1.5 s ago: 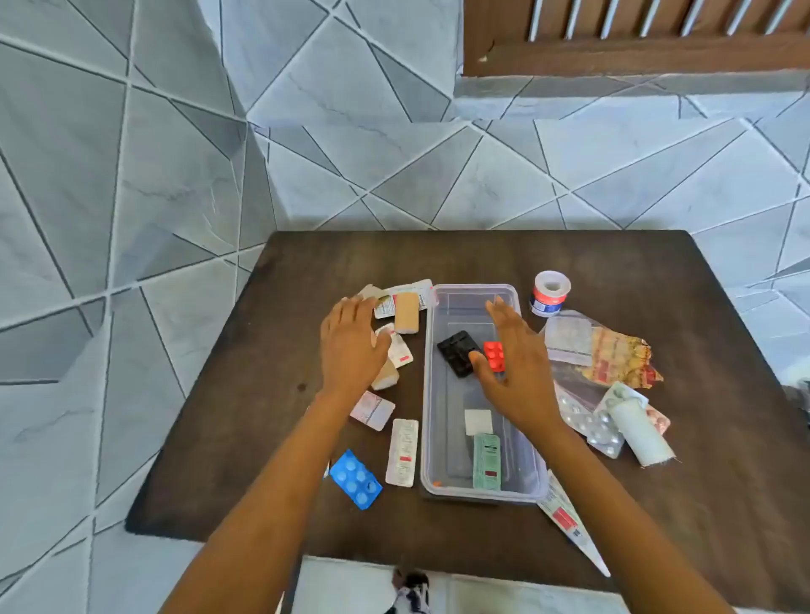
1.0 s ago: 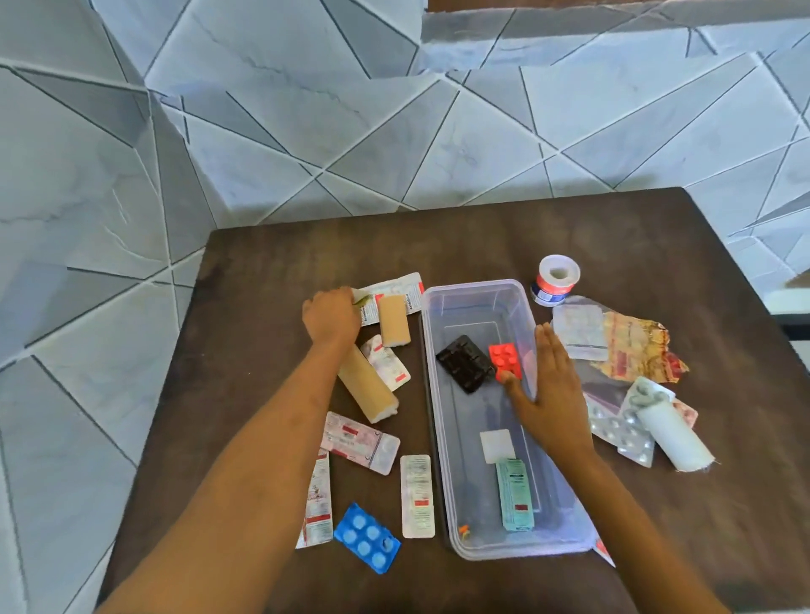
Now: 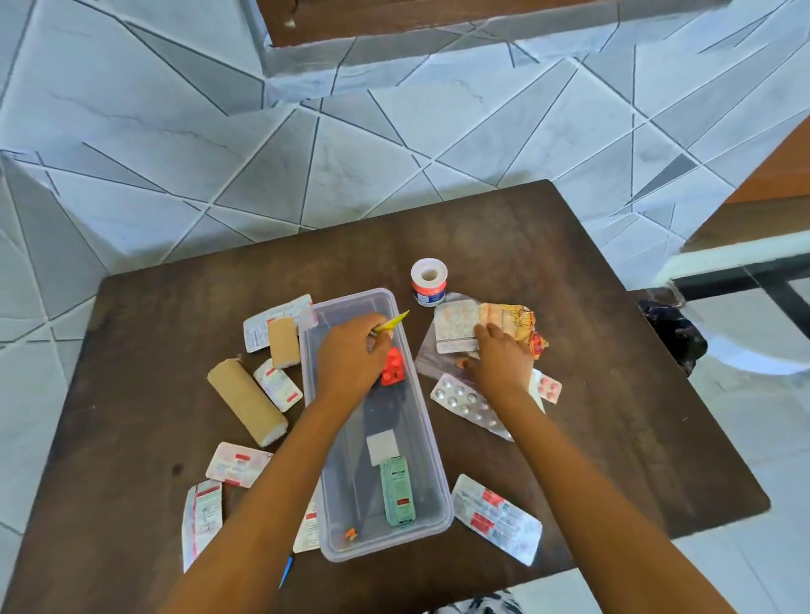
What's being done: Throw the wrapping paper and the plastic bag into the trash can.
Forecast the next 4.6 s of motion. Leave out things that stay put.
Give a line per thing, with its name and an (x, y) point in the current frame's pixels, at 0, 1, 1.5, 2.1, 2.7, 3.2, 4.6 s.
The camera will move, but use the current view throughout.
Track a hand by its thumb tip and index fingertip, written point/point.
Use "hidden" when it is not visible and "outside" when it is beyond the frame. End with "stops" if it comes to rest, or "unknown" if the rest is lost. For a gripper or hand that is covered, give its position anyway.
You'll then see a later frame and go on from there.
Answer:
yellow wrapping paper: (392, 323) (473, 327) (765, 375) outside (736, 268) (628, 330) hidden
clear plastic bag: (437, 354) (557, 346) outside outside (751, 293) (649, 326) hidden
left hand: (387, 328)/(387, 331) (467, 334)/(476, 331) (744, 374)/(754, 368) (798, 291)/(807, 287) (723, 277)/(731, 266) (635, 335)/(624, 332) outside
right hand: (463, 354)/(479, 323) (590, 345)/(571, 335) outside outside (768, 302)/(756, 302) (658, 334)/(647, 332) outside

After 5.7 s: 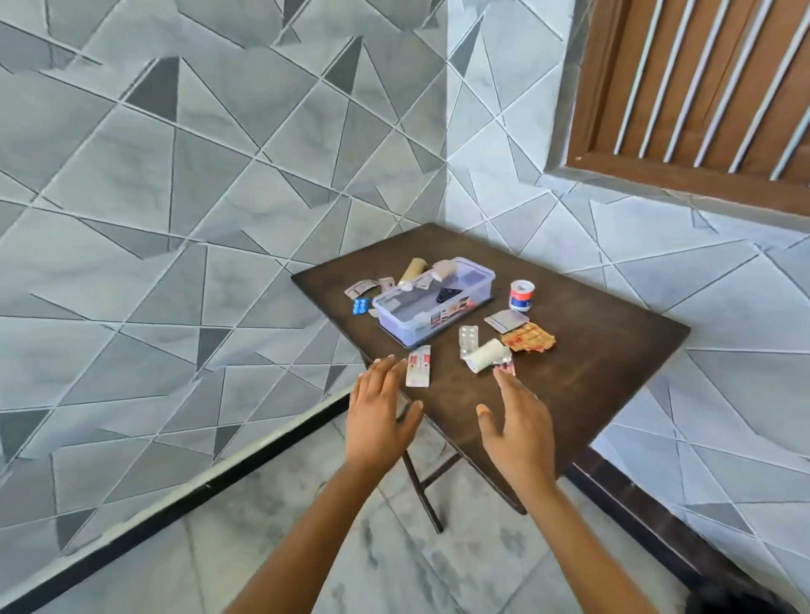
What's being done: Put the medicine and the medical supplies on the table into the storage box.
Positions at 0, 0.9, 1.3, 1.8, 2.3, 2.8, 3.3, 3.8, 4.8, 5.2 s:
silver medicine strip with two red labels: (419, 366) (419, 366) (419, 366) (423, 372) (453, 332) (400, 302) (409, 304) (402, 316) stops
long silver blister strip with red stripe: (468, 341) (468, 341) (468, 341) (467, 334) (475, 328) (415, 309) (413, 319) (411, 330) (413, 317) (413, 317)
white medicine strip with red print: hidden (382, 306) (382, 306) (382, 306) (382, 306) (382, 306) (382, 306) (382, 306) (377, 311) (382, 280)
left hand: (419, 402)/(404, 361) (378, 311)/(377, 294) (412, 320)/(424, 309) (427, 352)/(441, 354) (441, 322)/(448, 324) (399, 290)/(413, 283) (398, 305)/(406, 307) (400, 310)/(407, 309) (375, 297)/(395, 286) (387, 270)/(393, 272)
right hand: (480, 409)/(494, 370) (408, 330)/(426, 315) (433, 341)/(456, 333) (461, 336)/(470, 331) (475, 319)/(482, 325) (420, 299)/(421, 296) (421, 325)/(432, 324) (409, 318)/(420, 310) (384, 297)/(395, 291) (387, 274)/(391, 276)

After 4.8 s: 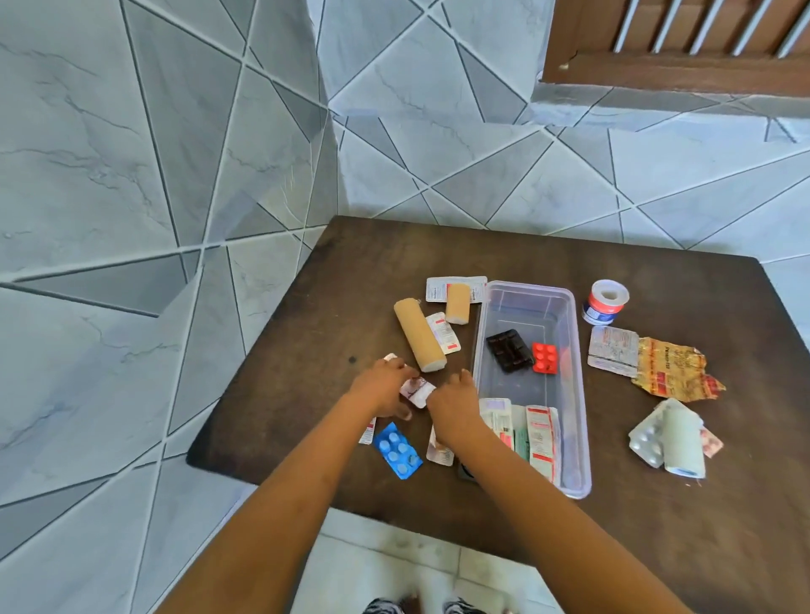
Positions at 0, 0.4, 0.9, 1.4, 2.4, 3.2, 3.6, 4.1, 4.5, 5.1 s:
large pink pill strip: (411, 386) (414, 362) (507, 363) (513, 348) (498, 370) stops
white medicine strip with red print: (440, 446) (438, 398) (536, 375) (528, 369) (539, 382) stops
small yellow pill strip with white back: (443, 333) (443, 333) (443, 333) (443, 333) (445, 321) (494, 283) (507, 320) (502, 320) stops
square silver blister pack of white pills: (614, 351) (614, 351) (614, 351) (614, 351) (613, 340) (554, 298) (531, 326) (531, 330) stops
long white medicine strip with red stripe: (367, 432) (367, 432) (367, 432) (367, 432) (367, 432) (367, 432) (367, 432) (367, 432) (367, 432) (357, 404)
left hand: (406, 414)/(415, 371) (405, 361)/(410, 356) (506, 354)/(501, 313) (502, 369)/(499, 365) (457, 328)/(453, 330) (472, 274)/(475, 285) (500, 322)/(504, 326) (510, 336)/(504, 332) (439, 329)/(437, 328) (362, 412)/(351, 378)
right hand: (434, 413)/(434, 385) (440, 383)/(438, 377) (541, 359)/(540, 339) (538, 426)/(543, 405) (584, 351)/(595, 340) (585, 300)/(574, 294) (548, 329)/(542, 322) (532, 378)/(544, 348) (477, 345)/(473, 327) (381, 458)/(402, 420)

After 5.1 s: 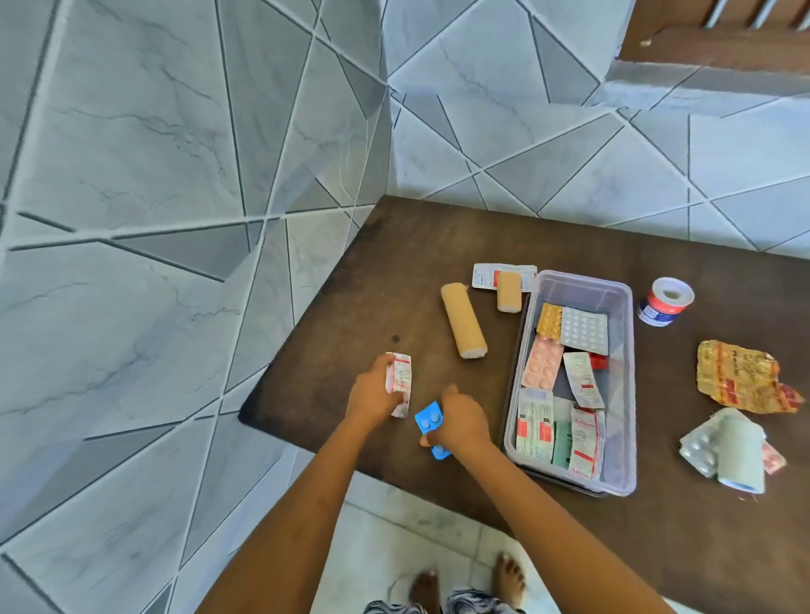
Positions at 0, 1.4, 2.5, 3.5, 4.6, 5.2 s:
long white medicine strip with red stripe: (399, 382) (559, 376) (548, 382) stops
blue blister pack: (432, 425) hidden hidden (582, 392) stops
long tan bandage roll: (463, 320) (463, 320) (466, 319) (552, 330) (555, 316) (555, 316)
short tan bandage roll: (509, 291) (509, 291) (506, 282) (580, 307) (588, 310) (588, 310)
wide white blister pack with printed back: (501, 275) (501, 275) (501, 275) (501, 275) (514, 266) (522, 270)
left hand: (403, 391)/(393, 357) (537, 367)/(547, 351) (476, 311)/(448, 286) (569, 321)/(555, 281) (530, 262)/(537, 258) (514, 274)/(511, 271)
right hand: (420, 437)/(442, 402) (588, 370)/(586, 333) (507, 293)/(506, 269) (594, 308)/(590, 287) (638, 297)/(651, 276) (673, 312)/(696, 295)

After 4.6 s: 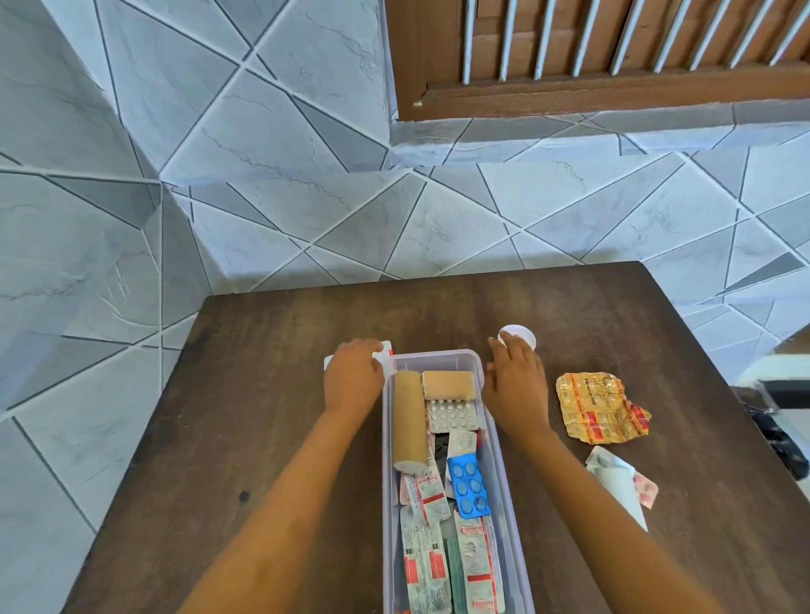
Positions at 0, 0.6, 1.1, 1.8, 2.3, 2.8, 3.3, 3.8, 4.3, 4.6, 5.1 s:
wide white blister pack with printed back: (363, 356) (377, 351) (453, 442) (462, 486) stops
medical tape spool with red and blue label: (515, 341) (524, 351) (528, 393) (519, 483) (423, 531) (408, 536) (412, 525) stops
white gauze roll: (620, 496) (620, 496) (620, 496) (620, 496) (620, 496) (620, 496) (624, 500) (534, 485) (463, 587) (462, 599) (462, 599)
left hand: (372, 357)/(380, 346) (365, 366)/(363, 360) (427, 419)/(431, 399) (447, 459)/(451, 427) (385, 514)/(403, 493) (427, 479)/(436, 466) (645, 504)/(617, 466) (549, 496)/(534, 457) (449, 600)/(452, 557) (459, 570)/(469, 552) (600, 486)/(576, 449)
right hand: (488, 364)/(493, 335) (522, 371)/(536, 346) (530, 422)/(542, 388) (525, 512)/(534, 479) (434, 518)/(429, 497) (470, 513)/(460, 497) (635, 534)/(636, 493) (564, 501)/(555, 463) (510, 520)/(499, 477) (509, 521)/(496, 483) (655, 486)/(649, 459)

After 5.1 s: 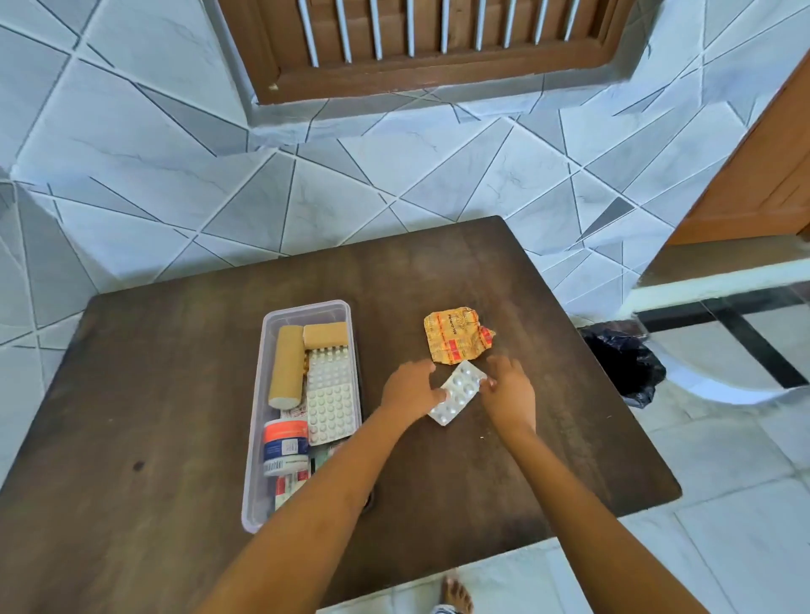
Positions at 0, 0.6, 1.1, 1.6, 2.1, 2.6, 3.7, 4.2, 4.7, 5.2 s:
silver blister pack of round tablets: (457, 391) (449, 398) (314, 366) (349, 419) (335, 444) stops
small pink pill strip: (486, 384) (478, 379) (379, 369) (340, 377) (333, 362) stops
crumpled orange foil medicine pack: (457, 335) (457, 335) (457, 335) (457, 335) (457, 335) (451, 334) (313, 388) (324, 394) (316, 400) (283, 400)
clear plastic storage box: (305, 411) (305, 411) (305, 411) (305, 411) (305, 411) (305, 411) (305, 411) (305, 411) (305, 411) (269, 418)
left hand: (446, 390)/(433, 368) (453, 401)/(432, 389) (300, 370)/(305, 381) (327, 423)/(323, 405) (275, 401)/(289, 394) (395, 339)/(401, 337) (272, 394)/(283, 399) (319, 413)/(322, 388) (288, 394)/(287, 375) (231, 414)/(232, 411)
right hand: (489, 383)/(487, 364) (482, 385)/(488, 388) (380, 376)/(386, 375) (334, 379)/(332, 374) (331, 375)/(323, 386) (453, 358)/(465, 333) (346, 405)/(349, 360) (350, 404)/(354, 370) (350, 406)/(355, 376) (318, 414)/(312, 392)

